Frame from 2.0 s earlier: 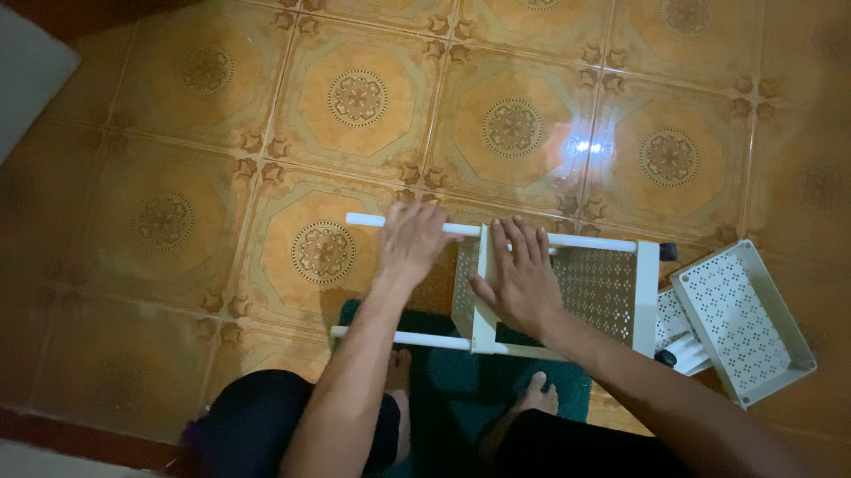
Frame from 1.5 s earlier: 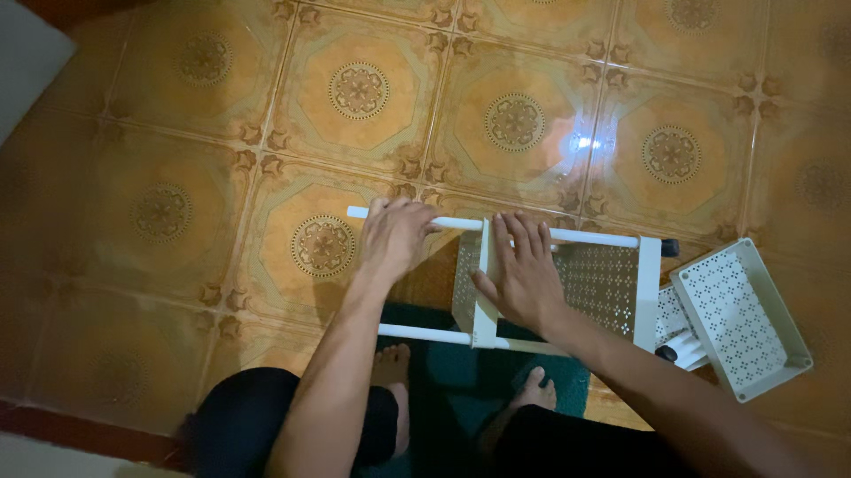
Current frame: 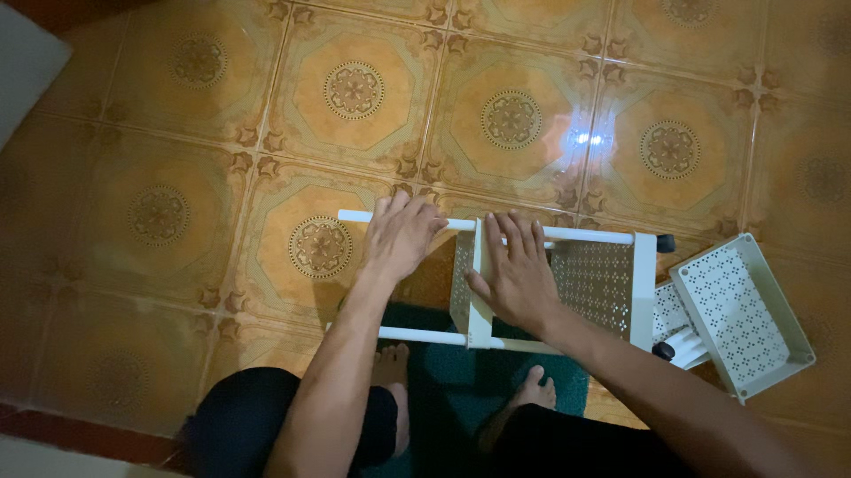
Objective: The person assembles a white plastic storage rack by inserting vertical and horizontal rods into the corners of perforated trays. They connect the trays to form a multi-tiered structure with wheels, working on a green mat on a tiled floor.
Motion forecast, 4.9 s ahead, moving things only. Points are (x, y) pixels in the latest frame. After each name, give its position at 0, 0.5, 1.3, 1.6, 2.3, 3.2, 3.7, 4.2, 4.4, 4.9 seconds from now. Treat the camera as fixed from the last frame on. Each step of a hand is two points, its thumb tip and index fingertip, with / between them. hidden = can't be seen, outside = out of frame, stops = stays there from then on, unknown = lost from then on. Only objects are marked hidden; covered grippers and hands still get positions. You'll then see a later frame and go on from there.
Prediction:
white wheeled rack frame: (558, 288) (558, 288) (557, 288) (557, 289) (559, 289) (521, 243) stops
white plastic rod: (406, 220) (405, 220) (404, 216) (404, 217) (403, 218) (485, 194) (583, 228) (650, 273) (686, 294) (624, 342)
left hand: (445, 224)/(439, 215) (439, 224)/(442, 213) (432, 223)/(440, 216) (435, 223)/(439, 212) (432, 225)/(433, 214) (485, 193)/(447, 133) (528, 237)/(525, 226) (642, 296)/(632, 293) (677, 321)/(670, 316) (613, 359)/(623, 345)
right hand: (469, 277)/(493, 217) (467, 272)/(493, 214) (467, 270)/(493, 214) (468, 273)/(493, 217) (471, 271)/(497, 217) (505, 233)/(505, 207) (607, 218)/(630, 184) (648, 314)/(656, 288) (665, 335)/(679, 316) (606, 356)/(609, 352)

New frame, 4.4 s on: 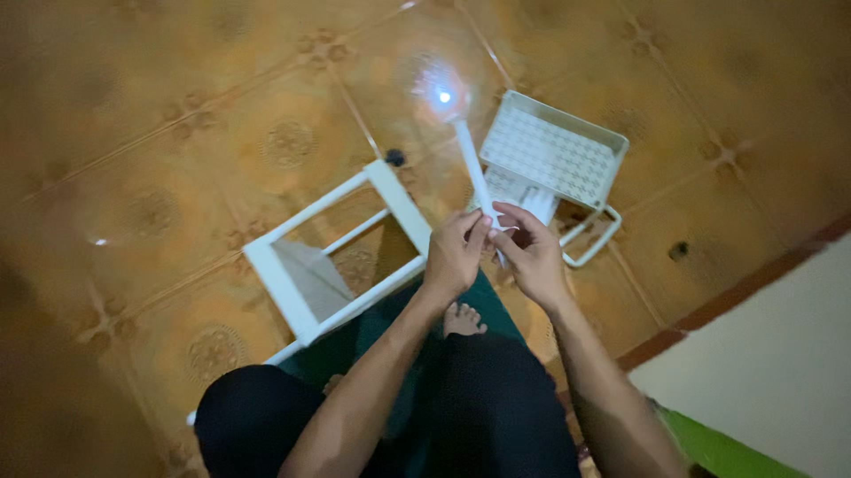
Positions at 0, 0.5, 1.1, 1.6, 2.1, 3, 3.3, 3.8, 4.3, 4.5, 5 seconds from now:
white wheeled rack frame: (343, 252) (343, 252) (343, 252) (343, 252) (343, 252) (343, 252) (343, 252) (343, 252) (340, 239) stops
white plastic rod: (481, 190) (520, 240) (520, 239) (521, 233) (524, 222) hidden hidden hidden hidden hidden hidden
white plastic rod: (273, 361) (273, 361) (273, 361) (273, 361) (273, 361) (273, 361) (273, 361) (273, 361) (220, 364) stops
left hand: (487, 219)/(487, 216) (514, 263)/(517, 245) (509, 259)/(515, 243) (509, 255)/(515, 239) (509, 250)/(513, 236) (507, 226)/(505, 193) (450, 232)/(443, 195) (303, 306)/(280, 274) (275, 340)/(268, 330) (271, 339)/(263, 324) (267, 346)/(265, 327)
right hand: (493, 235)/(494, 209) (517, 261)/(520, 254) (515, 257)/(518, 252) (517, 253)/(523, 245) (516, 251)/(520, 244) (509, 217)/(513, 188) (449, 227)/(431, 189) (288, 322)/(243, 294) (295, 340)/(264, 311) (298, 332)/(272, 308) (285, 344)/(272, 312)

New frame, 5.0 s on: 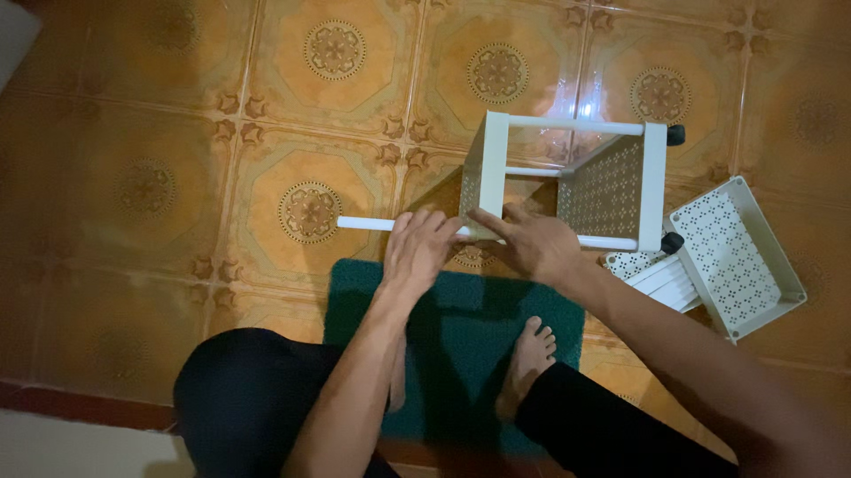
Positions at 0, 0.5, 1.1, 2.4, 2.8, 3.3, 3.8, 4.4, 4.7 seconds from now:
white plastic rod: (403, 226) (401, 226) (408, 228) (404, 244) (411, 229) (415, 231) (414, 229) (409, 239) (410, 235)
left hand: (450, 239)/(459, 221) (449, 237)/(456, 220) (443, 235)/(436, 230) (449, 238)/(448, 243) (450, 239)/(448, 218) (437, 235)/(446, 222) (478, 242)/(465, 219) (466, 217)/(448, 253) (471, 236)/(461, 223)

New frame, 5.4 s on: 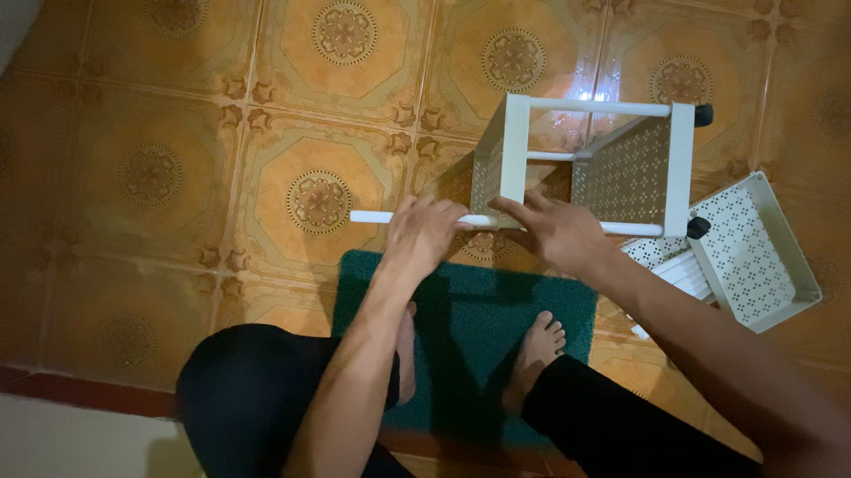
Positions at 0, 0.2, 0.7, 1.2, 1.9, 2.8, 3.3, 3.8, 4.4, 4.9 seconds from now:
white plastic rod: (416, 218) (416, 218) (415, 221) (417, 225) (457, 235) (607, 249) (691, 256) (657, 284) (656, 289) (673, 281)
left hand: (463, 222)/(465, 217) (469, 222)/(465, 207) (462, 228)/(477, 210) (479, 235)/(471, 217) (462, 192)/(457, 158) (589, 263)/(591, 242) (670, 281)/(681, 249) (651, 293)/(655, 281) (648, 294)/(651, 286) (658, 295)/(662, 287)
right hand: (502, 236)/(495, 199) (500, 236)/(496, 198) (496, 240)/(490, 199) (501, 238)/(496, 201) (504, 234)/(500, 190) (650, 251)/(659, 210) (679, 283)/(695, 261) (650, 297)/(656, 286) (651, 299)/(655, 293) (662, 296)/(666, 290)

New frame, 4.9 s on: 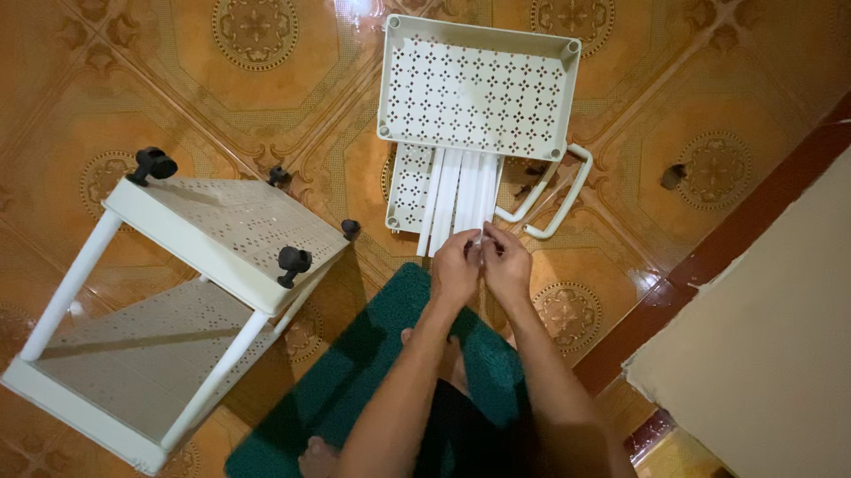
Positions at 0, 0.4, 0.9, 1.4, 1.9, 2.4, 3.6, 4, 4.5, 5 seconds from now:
white wheeled rack frame: (175, 313) (175, 313) (175, 313) (175, 313) (212, 257) (217, 268) (219, 260) (220, 259) (215, 263) (224, 256)
left hand: (476, 246)/(476, 231) (478, 247)/(476, 227) (415, 266)/(399, 234) (171, 421)/(109, 405) (167, 410)/(172, 385) (166, 409)/(194, 378) (167, 402)/(189, 381) stops
right hand: (486, 237)/(487, 224) (488, 241)/(492, 222) (425, 263)/(422, 231) (179, 414)/(99, 397) (198, 401)/(191, 373) (178, 421)/(192, 388) (198, 400)/(212, 364) (212, 386)/(211, 356) (179, 416)/(189, 383) (217, 391)/(218, 362)

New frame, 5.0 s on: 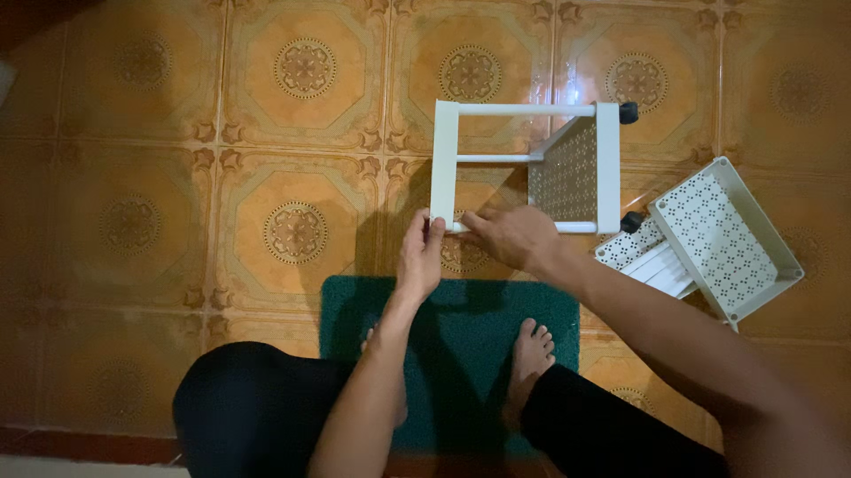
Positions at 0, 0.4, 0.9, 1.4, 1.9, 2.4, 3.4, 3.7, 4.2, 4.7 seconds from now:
white wheeled rack frame: (527, 167) (526, 165) (531, 190) (517, 230) (515, 241) (526, 254) stops
left hand: (439, 219)/(442, 217) (441, 216)/(444, 219) (440, 218)/(450, 229) (428, 206)/(426, 190) (425, 209)/(419, 194) (436, 185)/(424, 163) (436, 181)/(432, 186) (433, 182)/(430, 188) (432, 182)/(428, 187) (441, 184)/(431, 192)
right hand: (471, 242)/(474, 225) (464, 241)/(474, 222) (465, 196)/(470, 184) (441, 266)/(450, 234) (454, 196)/(461, 170) (462, 211)/(479, 199) (457, 198)/(479, 185) (455, 200)/(475, 185) (456, 202)/(469, 183) (453, 195)/(457, 194)

